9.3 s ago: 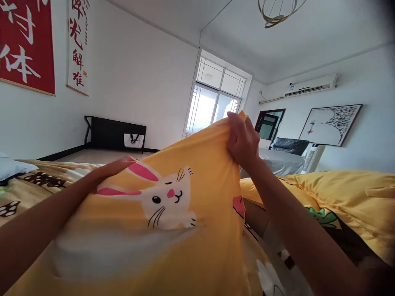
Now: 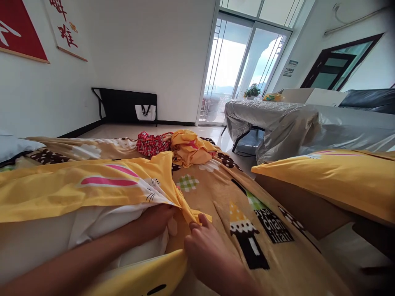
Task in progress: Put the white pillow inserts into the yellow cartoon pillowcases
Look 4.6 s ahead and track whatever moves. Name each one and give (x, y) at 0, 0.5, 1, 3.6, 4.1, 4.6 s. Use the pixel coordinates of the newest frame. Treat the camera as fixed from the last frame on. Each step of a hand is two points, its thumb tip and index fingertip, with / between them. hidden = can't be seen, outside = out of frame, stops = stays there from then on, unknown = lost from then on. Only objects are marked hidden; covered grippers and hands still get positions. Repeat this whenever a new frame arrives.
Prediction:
yellow rabbit pillowcase: (102, 189) (100, 189) (97, 192) (99, 194) (96, 193) (98, 197)
white pillow insert: hidden (79, 228) (79, 229) hidden hidden (78, 240)
right hand: (190, 252)/(190, 258) (188, 254)/(188, 259) (188, 255)/(190, 260) (205, 213)/(200, 220) (188, 204)/(194, 215) (200, 219)/(198, 220)

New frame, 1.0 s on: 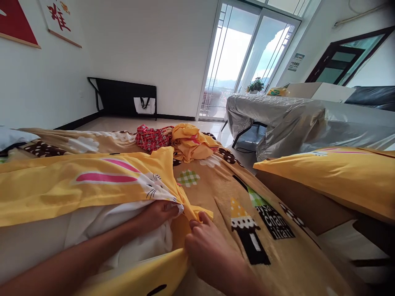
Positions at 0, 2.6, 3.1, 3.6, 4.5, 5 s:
yellow rabbit pillowcase: (96, 187) (97, 190) (95, 188) (97, 192) (101, 189) (105, 189)
white pillow insert: (77, 226) hidden hidden (77, 236) (83, 233) (86, 231)
right hand: (191, 252)/(192, 257) (209, 210)/(203, 217) (191, 201)/(196, 211) (203, 216)/(200, 216) (197, 203)/(197, 207) (194, 204)/(193, 198)

